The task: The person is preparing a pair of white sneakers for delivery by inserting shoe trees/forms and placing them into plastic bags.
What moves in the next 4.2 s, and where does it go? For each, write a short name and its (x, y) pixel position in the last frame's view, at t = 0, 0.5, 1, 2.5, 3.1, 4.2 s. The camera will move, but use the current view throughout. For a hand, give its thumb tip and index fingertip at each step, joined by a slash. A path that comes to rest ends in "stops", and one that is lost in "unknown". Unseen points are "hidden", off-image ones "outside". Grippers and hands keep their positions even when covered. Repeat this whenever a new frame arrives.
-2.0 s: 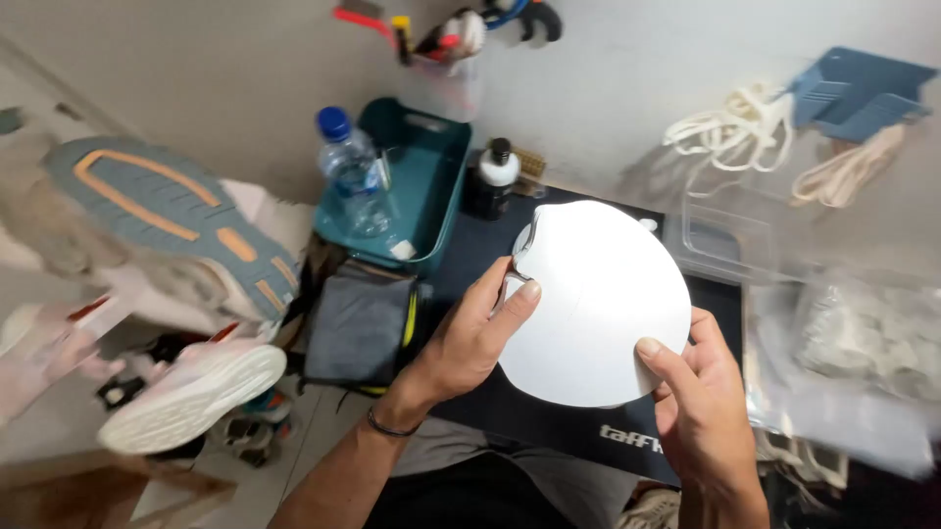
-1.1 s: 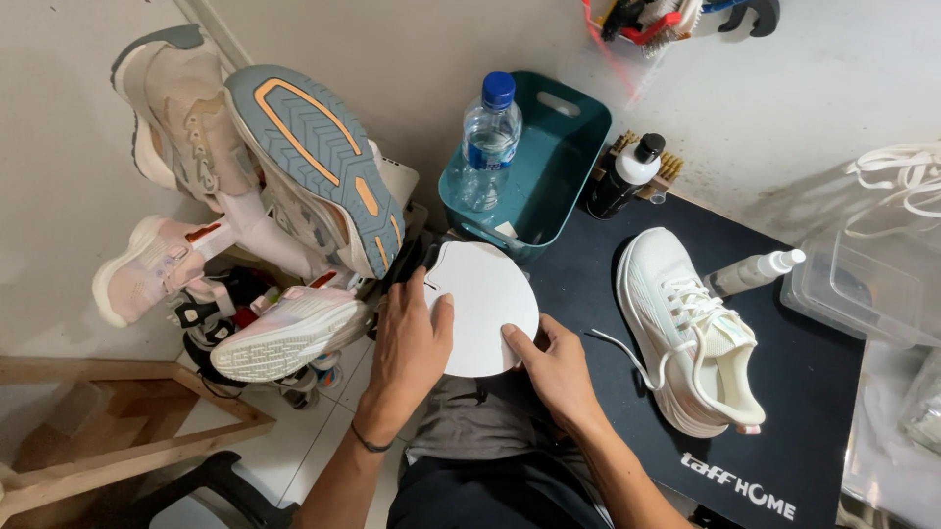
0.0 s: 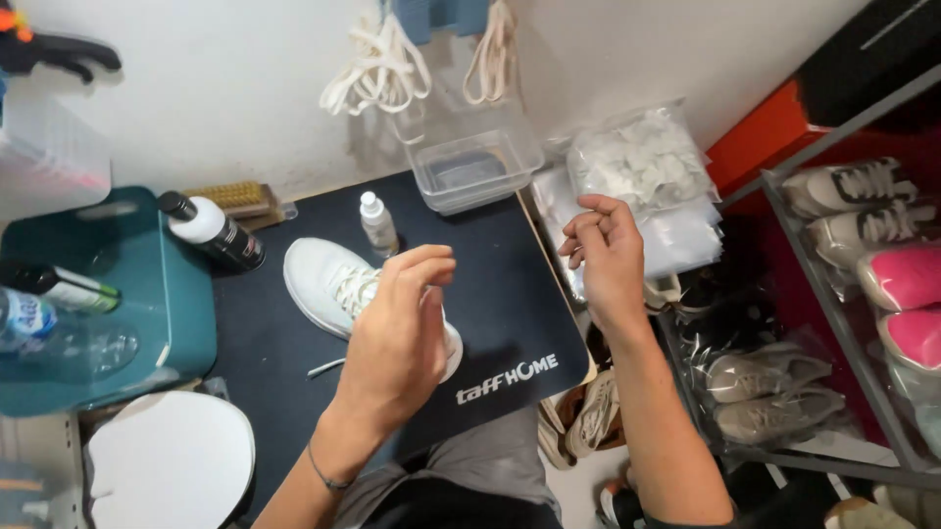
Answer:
clear zip bag of silica gel packets: (640, 165) (635, 174) (635, 174) (468, 419) (407, 456) (401, 462)
left hand: (431, 291)/(451, 266) (559, 265)/(555, 242) (610, 241)/(591, 219) outside (241, 519)/(303, 476) (253, 439)/(281, 418)
right hand: (583, 224)/(582, 207) (649, 166)/(659, 209) (642, 157)/(660, 180) outside/(463, 505) outside (358, 383)/(356, 394)

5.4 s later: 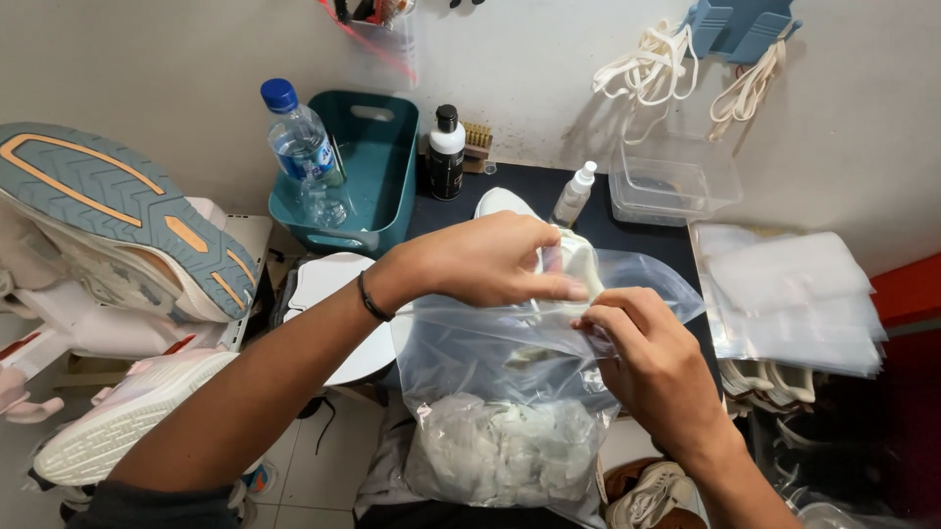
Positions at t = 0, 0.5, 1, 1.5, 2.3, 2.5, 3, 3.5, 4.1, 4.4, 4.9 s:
clear zip bag of silica gel packets: (515, 389) (519, 401) (518, 399) (517, 404) (512, 410) (511, 413) (533, 444) (550, 490) (557, 477) (576, 435) (571, 442)
white sneaker: (551, 264) (551, 264) (551, 264) (551, 264) (551, 264) (551, 264) (551, 264) (551, 264) (551, 264) (560, 254) (564, 234)
left hand: (585, 296)/(532, 282) (574, 320)/(567, 337) (572, 317)/(566, 330) (559, 293)/(555, 301) (525, 322)/(501, 331) (577, 316)/(542, 328) (648, 350)/(587, 376) (563, 344)/(530, 359) (569, 318)/(581, 296) (568, 327)/(567, 306) (539, 325)/(544, 305)
right hand: (584, 324)/(587, 319) (592, 337)/(591, 338) (612, 339)/(599, 340) (589, 361)/(586, 355) (587, 444)/(622, 451) (577, 367)/(632, 413) (557, 423)/(560, 433) (516, 445)/(508, 446) (534, 466)/(512, 441) (712, 411)/(689, 402) (590, 281)/(559, 280)

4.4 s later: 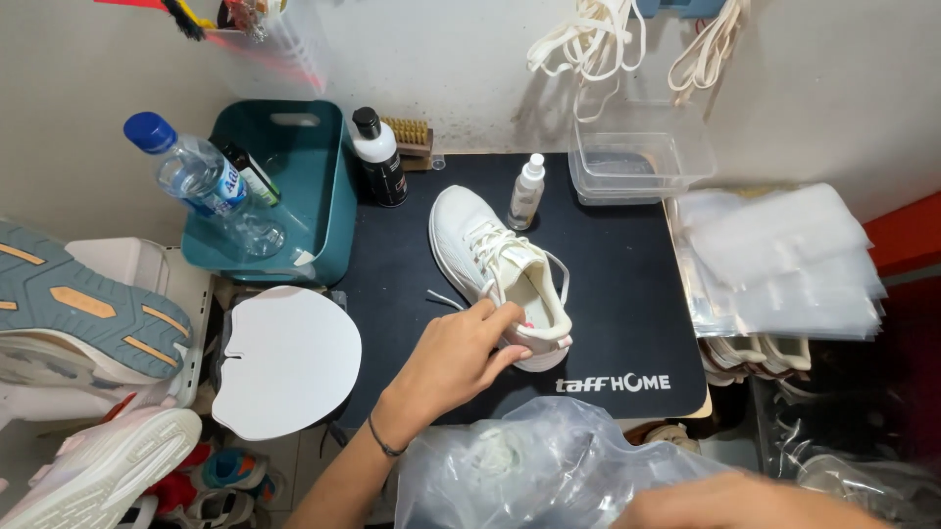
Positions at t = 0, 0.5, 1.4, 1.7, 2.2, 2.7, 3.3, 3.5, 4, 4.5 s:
clear zip bag of silica gel packets: (537, 470) (531, 479) (531, 479) (531, 479) (531, 479) (489, 459) (458, 461) (453, 463) (456, 465) (465, 508)
left hand: (523, 348)/(520, 323) (487, 353)/(491, 330) (451, 309)/(432, 274) (451, 328)/(451, 305) outside/(417, 455) (352, 446)/(408, 407) (368, 319)/(403, 288) (400, 359)/(422, 306) (449, 397)/(473, 383) (512, 451)/(542, 479)
right hand: (659, 482)/(636, 463) (527, 312)/(493, 313) (552, 294)/(586, 232) (525, 328)/(564, 290) (641, 425)/(616, 400) (699, 407)/(669, 410) (539, 382)/(559, 284) (525, 414)/(536, 419) (493, 419)/(484, 411) (497, 469)/(477, 467)

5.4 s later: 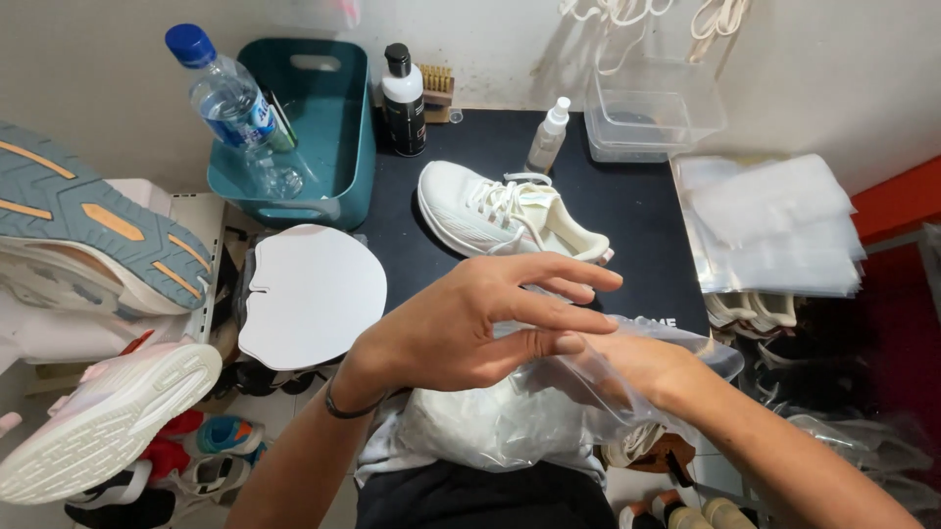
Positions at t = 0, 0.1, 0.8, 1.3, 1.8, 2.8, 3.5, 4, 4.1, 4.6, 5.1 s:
clear zip bag of silica gel packets: (529, 397) (537, 392) (599, 367) (576, 335) (569, 321) (577, 343) stops
handful of small white silica gel packets: hidden hidden (652, 214) (662, 227) (658, 231) (672, 230) (676, 242) (675, 252) (676, 253) (670, 260) (662, 262)
left hand: (574, 345)/(611, 328) (576, 326)/(618, 309) (574, 305)/(595, 329) (525, 271)/(546, 289) (509, 255)/(548, 260) (497, 195)/(493, 187) (484, 193)/(487, 198) (485, 187)/(489, 202) (485, 187)/(489, 202) (490, 187)/(496, 203) (482, 186)/(489, 204)
right hand: (544, 352)/(525, 362) (546, 355)/(579, 371) (644, 204)/(649, 205) (681, 203)/(659, 202) (666, 206)/(661, 193) (680, 205)/(681, 195) (685, 217)/(681, 209) (684, 224)/(684, 220) (684, 226)/(686, 221) (709, 243)/(699, 227) (715, 253)/(721, 230)

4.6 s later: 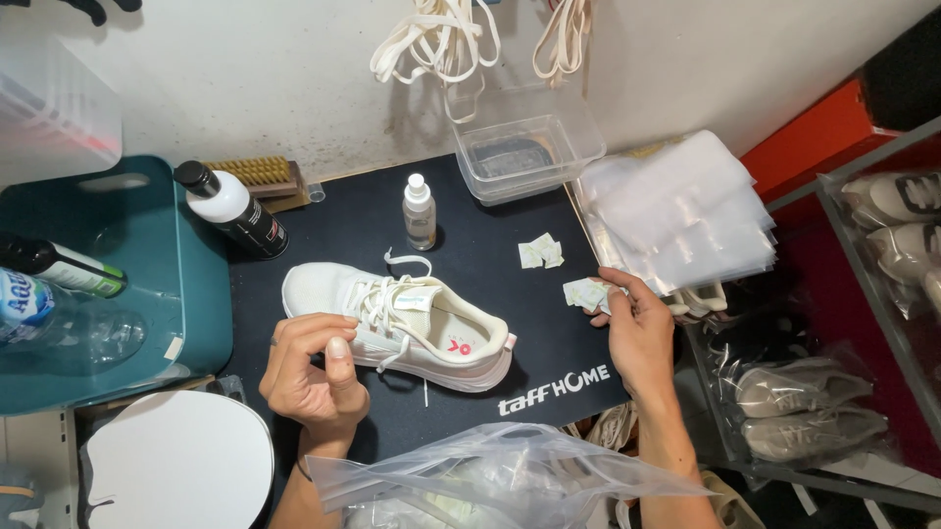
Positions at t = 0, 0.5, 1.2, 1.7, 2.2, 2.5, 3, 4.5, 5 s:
clear zip bag of silica gel packets: (493, 482) (493, 482) (480, 509) (462, 521) (468, 517) (453, 520) (440, 521) (449, 433) (455, 415)
left hand: (336, 336)/(357, 339) (326, 337)/(348, 342) outside/(455, 495) (390, 499)/(401, 504) (356, 492)/(386, 477) (354, 488)/(369, 510) (329, 504)/(339, 521) outside (276, 521)/(303, 520)
right hand: (616, 290)/(604, 271) (623, 308)/(624, 279) (641, 394)/(648, 370) (586, 445)/(571, 408) (614, 303)/(602, 301) (551, 475)/(518, 457) (517, 479)/(487, 475) (588, 402)/(562, 405) (576, 430)/(548, 465)

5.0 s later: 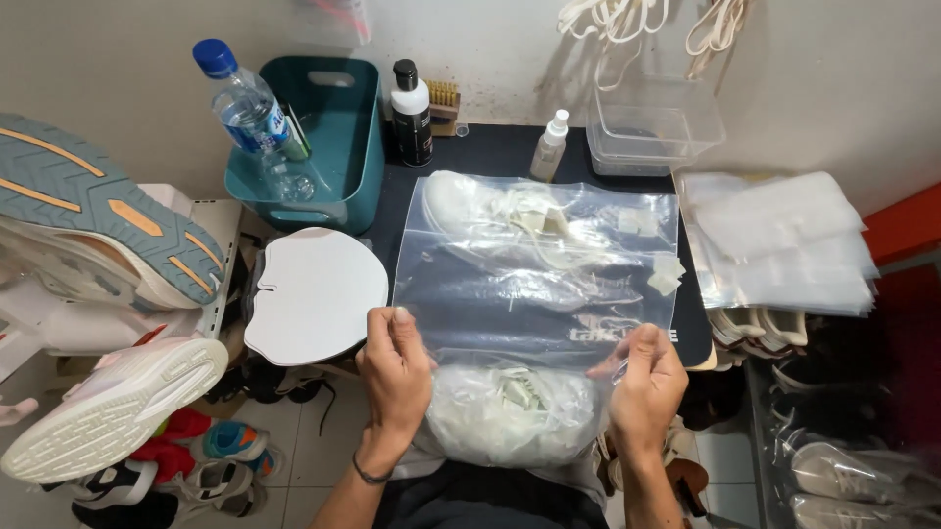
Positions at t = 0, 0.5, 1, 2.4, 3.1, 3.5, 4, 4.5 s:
left hand: (399, 314)/(410, 331) (405, 311)/(407, 327) (507, 392)/(511, 335) (621, 260)/(625, 164) (631, 250)/(617, 255) (614, 253)/(607, 260) (607, 246)/(592, 250) (593, 244)/(578, 250)
right hand: (650, 325)/(616, 355) (645, 308)/(639, 331) (519, 388)/(522, 333) (636, 263)/(626, 262) (645, 254)/(635, 263) (647, 253)/(639, 263) (633, 252)/(630, 255) (609, 252)/(614, 255)

